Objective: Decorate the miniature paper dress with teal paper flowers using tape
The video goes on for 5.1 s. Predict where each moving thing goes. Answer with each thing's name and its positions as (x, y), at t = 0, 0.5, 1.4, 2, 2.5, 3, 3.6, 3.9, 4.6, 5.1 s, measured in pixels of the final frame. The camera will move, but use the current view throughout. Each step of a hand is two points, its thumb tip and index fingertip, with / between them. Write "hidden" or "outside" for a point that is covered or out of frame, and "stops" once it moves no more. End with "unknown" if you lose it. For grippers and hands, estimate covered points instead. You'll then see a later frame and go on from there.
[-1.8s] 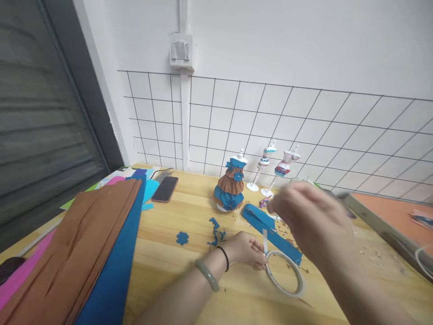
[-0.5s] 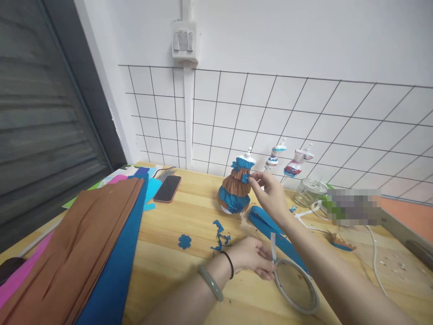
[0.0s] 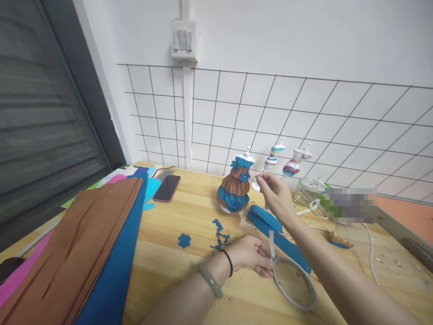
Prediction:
white tape roll: (294, 283) (293, 282) (309, 296) (320, 307) (315, 305) (321, 307) (320, 308) (318, 306) (319, 308) (318, 302)
left hand: (283, 271)/(272, 260) (283, 271)/(272, 259) (273, 269)/(269, 266) (299, 299)/(298, 292) (297, 294)/(302, 293) (288, 283)/(290, 280) (282, 279)/(284, 275) (284, 282)/(290, 285) (291, 281)/(297, 290) (278, 258)/(276, 262)
right hand: (260, 178)/(256, 181) (301, 258)/(300, 265) (310, 317)/outside (318, 293)/(316, 304) (302, 289)/(303, 307) (338, 268)/(337, 284) unknown

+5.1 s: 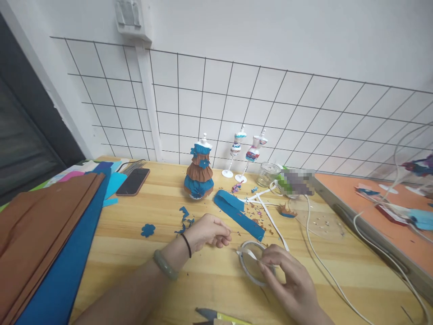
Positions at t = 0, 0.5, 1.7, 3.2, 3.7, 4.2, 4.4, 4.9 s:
white tape roll: (255, 263) (255, 259) (259, 257) hidden hidden (200, 191) (184, 182) (178, 178)
bunch of teal paper scraps: (185, 219) (185, 219) (185, 219) (185, 219) (204, 230) (227, 243) (239, 250) hidden
left hand: (231, 234)/(231, 237) (193, 213)/(194, 215) (240, 264)/(238, 259) unknown
right hand: (263, 264)/(262, 270) (251, 292)/(256, 310) (249, 270)/(254, 281) unknown

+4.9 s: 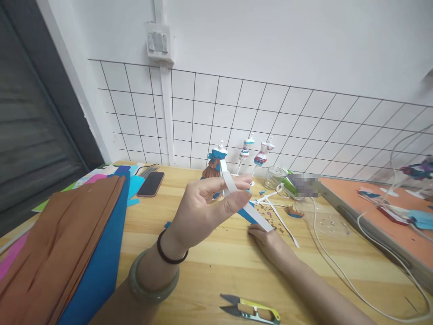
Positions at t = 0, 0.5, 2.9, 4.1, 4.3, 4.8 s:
white tape roll: (224, 173) (225, 175) (237, 198) (262, 223) (254, 226) (240, 233)
left hand: (249, 195)/(254, 189) (251, 198)/(256, 189) (272, 243)/(267, 234) (254, 270)/(241, 269) (240, 277)/(231, 277) (232, 268)/(227, 271)
right hand: (255, 234)/(247, 236) (285, 249)/(281, 249) (273, 209)/(273, 216) (268, 242)/(259, 240) (263, 247)/(252, 241) (245, 261)/(240, 261)

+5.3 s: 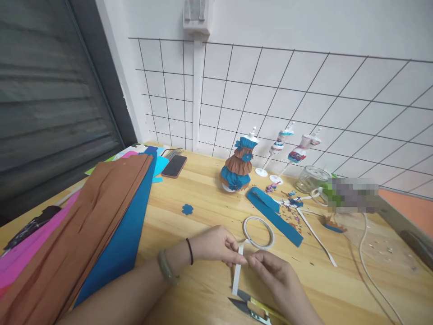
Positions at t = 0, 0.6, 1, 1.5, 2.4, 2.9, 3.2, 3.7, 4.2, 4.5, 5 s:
yellow thread snips: (256, 309) (256, 309) (256, 309) (256, 309) (256, 309) (256, 309) (256, 309) (256, 309) (256, 309) (244, 303) (253, 305)
left hand: (248, 264)/(237, 264) (248, 261)/(238, 264) (248, 266)/(237, 263) (248, 249)/(241, 258) (245, 254)/(236, 256) (246, 258)/(239, 261) (246, 258)/(239, 262) (245, 255)/(238, 259) (239, 237)/(236, 237) (238, 233)/(234, 236) (242, 238)/(238, 235)
right hand: (249, 257)/(250, 271) (311, 229)/(316, 219) (252, 254)/(243, 247) (257, 248)/(249, 245) (267, 242)/(262, 238) (254, 250)/(248, 253) (260, 247)/(259, 258) (324, 231)/(326, 239) (263, 256)/(260, 262) (259, 308)/(265, 303) (259, 309)/(261, 308)

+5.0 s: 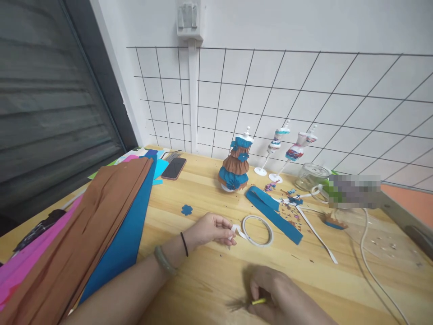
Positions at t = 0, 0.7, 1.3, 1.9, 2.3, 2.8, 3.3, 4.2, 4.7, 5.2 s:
yellow thread snips: (252, 302) (257, 262) (263, 254) (266, 253) (266, 254) (267, 260) (265, 265) (257, 261) (261, 259) (270, 254)
short white tape strip: hidden hidden hidden hidden hidden hidden hidden hidden (246, 239) (251, 252)
left hand: (238, 235)/(235, 234) (239, 237)/(238, 234) (241, 239)/(241, 235) (240, 240)/(245, 240) (239, 241)/(246, 238) (246, 253)/(245, 260) (248, 257)/(243, 261) (248, 241)/(247, 255) (247, 243)/(244, 257) (250, 246)/(247, 254)
right hand: (257, 306)/(259, 304) (254, 263)/(261, 270) (255, 254)/(258, 256) (255, 253)/(257, 259) (254, 255)/(256, 262) (252, 258)/(254, 265) (250, 261)/(250, 263) (242, 260)/(248, 269) (247, 255)/(254, 265) (252, 251)/(259, 258)

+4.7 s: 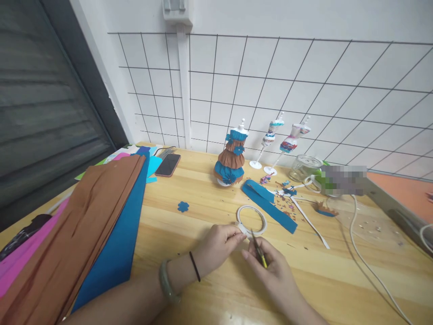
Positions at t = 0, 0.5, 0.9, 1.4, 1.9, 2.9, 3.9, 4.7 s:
yellow thread snips: (259, 251) (268, 245) (262, 246) (268, 254) (272, 248) (269, 244) (251, 244) (251, 250)
short white tape strip: (244, 232) (249, 245) (245, 248) (246, 239) (248, 242) (244, 255) (239, 246) (239, 252)
left hand: (245, 236)/(243, 250) (248, 239)/(245, 246) (250, 243)/(250, 247) (254, 253)/(253, 249) (254, 260)/(251, 249) (244, 249)/(247, 253) (245, 232)/(242, 236) (246, 237)/(242, 243)
right hand: (245, 248)/(252, 257) (250, 244)/(257, 250) (247, 247)/(254, 253) (254, 251)/(254, 254) (255, 247)/(259, 251) (252, 246)/(255, 247) (257, 250)/(250, 251) (254, 256)/(246, 256)

